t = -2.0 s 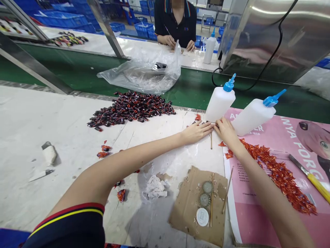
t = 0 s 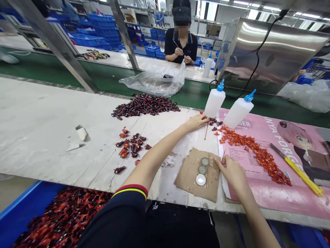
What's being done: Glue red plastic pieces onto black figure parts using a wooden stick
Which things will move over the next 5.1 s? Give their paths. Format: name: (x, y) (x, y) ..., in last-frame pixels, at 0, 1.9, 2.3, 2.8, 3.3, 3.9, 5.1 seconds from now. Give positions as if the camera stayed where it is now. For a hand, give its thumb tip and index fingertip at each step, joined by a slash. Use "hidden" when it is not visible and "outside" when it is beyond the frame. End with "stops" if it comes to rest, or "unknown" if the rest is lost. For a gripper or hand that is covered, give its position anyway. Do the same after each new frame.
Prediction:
spare wooden stick: (223, 158) (221, 160) (224, 164) (233, 164) (230, 161) hidden (222, 154)
right hand: (217, 159)/(223, 167) (223, 160)/(223, 167) (224, 158)/(226, 167) (231, 157)/(230, 165) (230, 156)/(232, 161) (212, 159)/(210, 159) (219, 169)/(223, 174)

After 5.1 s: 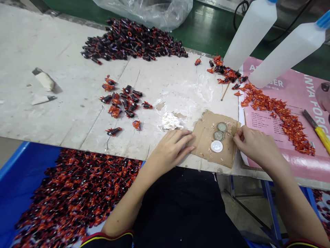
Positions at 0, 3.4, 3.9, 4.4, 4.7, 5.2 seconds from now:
long wooden glue stick: hidden hidden hidden hidden (253, 142) (255, 156)
black figure part: hidden (92, 55) (128, 87) (140, 92) (182, 142) (198, 149)
left hand: (193, 146)/(194, 138) (99, 62)/(99, 59) (123, 89)/(127, 89) (146, 97)/(147, 97) (192, 147)/(189, 140) (202, 155)/(204, 144)

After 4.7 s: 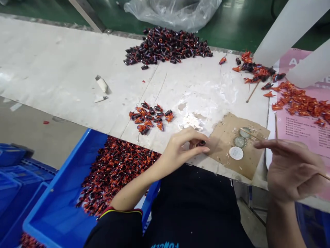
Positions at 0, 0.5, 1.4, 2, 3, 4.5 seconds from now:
long wooden glue stick: (289, 156) (289, 172) (276, 163) (288, 152) (270, 189) (262, 163)
black figure part: (202, 143) (217, 152) (225, 152) stops
left hand: (211, 150)/(209, 142) (221, 159)/(224, 148) (231, 161)/(234, 147) (234, 164)/(236, 148) (229, 161)/(234, 150) (233, 164)/(233, 149)
right hand: (303, 166)/(282, 142) (296, 175)/(265, 156) (268, 161)/(252, 151) (315, 148)/(288, 150) (260, 180)/(240, 164) (275, 161)/(259, 162)

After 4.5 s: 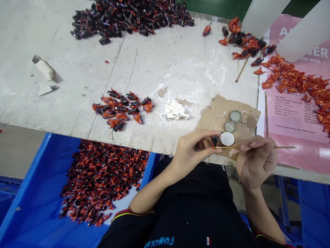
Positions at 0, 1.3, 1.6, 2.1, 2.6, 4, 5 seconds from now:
long wooden glue stick: (255, 147) outside (329, 106) (260, 181) (244, 165) (241, 169) (242, 167)
black figure part: (215, 141) (214, 139) (214, 139) (222, 144) (227, 149) (226, 157) (219, 160)
red plastic piece: hidden (303, 97) (306, 103) (241, 156) (227, 152) (223, 159) (224, 160)
left hand: (224, 152)/(223, 136) (218, 147)/(222, 135) (218, 148)/(221, 135) (227, 149)/(232, 138) (219, 152)/(241, 142) (230, 166)/(236, 154) (231, 169)/(238, 159)
right hand: (268, 144)/(251, 146) (306, 100)/(300, 95) (295, 107)/(299, 105) (235, 160)/(235, 164) (224, 154)/(226, 161) (220, 158)/(223, 165) (220, 157)/(224, 162)

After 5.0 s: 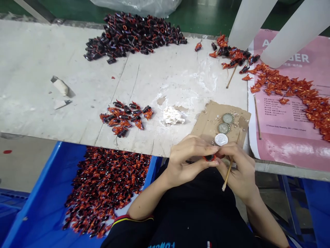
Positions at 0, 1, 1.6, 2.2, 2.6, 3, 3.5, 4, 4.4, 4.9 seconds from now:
long wooden glue stick: (231, 163) (235, 180) (181, 138) (161, 118) (241, 130) (285, 127) (268, 132) (263, 135) (258, 137) (264, 141)
black figure part: (209, 157) (216, 173) (159, 136) (138, 121) (223, 129) (170, 97) hidden hidden hidden hidden
red plastic piece: (216, 158) (209, 174) (154, 135) (140, 121) (222, 132) (168, 99) hidden hidden hidden hidden
black figure part: (112, 61) (112, 61) (112, 61) (112, 61) (112, 61) (112, 61) (109, 58) (176, 117) (204, 137) (207, 141)
left hand: (220, 165)/(224, 154) (219, 189)/(218, 173) (144, 139)/(153, 136) (138, 126)/(124, 107) (243, 138)/(247, 116) (181, 104)/(179, 96) (109, 59)/(112, 57) (172, 116)/(177, 113) (210, 148)/(210, 131) (214, 149)/(212, 134)
right hand: (212, 155)/(215, 159) (212, 175)/(204, 176) (163, 144)/(155, 143) (154, 131)/(137, 121) (221, 136)/(210, 132) (262, 123)/(262, 99) (252, 120)/(241, 117) unknown

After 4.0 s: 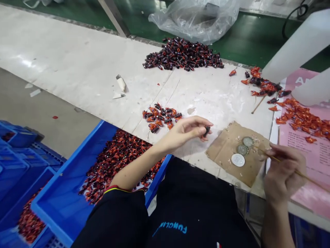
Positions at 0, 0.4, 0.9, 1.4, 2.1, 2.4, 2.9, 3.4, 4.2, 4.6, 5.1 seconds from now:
long wooden glue stick: (284, 167) (279, 168) (285, 173) (287, 170) (271, 164) (270, 164) (264, 164) (264, 165) (268, 172) (267, 171) (329, 169)
black figure part: (207, 130) (224, 153) (226, 157) (229, 160) (228, 160) (227, 160) (227, 158) (227, 158) (226, 158) (227, 158) (224, 157)
left hand: (209, 130)/(211, 127) (230, 164)/(232, 149) (232, 165)/(233, 152) (235, 169)/(236, 157) (234, 168)/(236, 156) (234, 169)/(236, 156) (233, 169)/(233, 155) (233, 167)/(233, 154) (234, 169)/(230, 155) (233, 169)/(231, 156) (231, 167)/(229, 154)

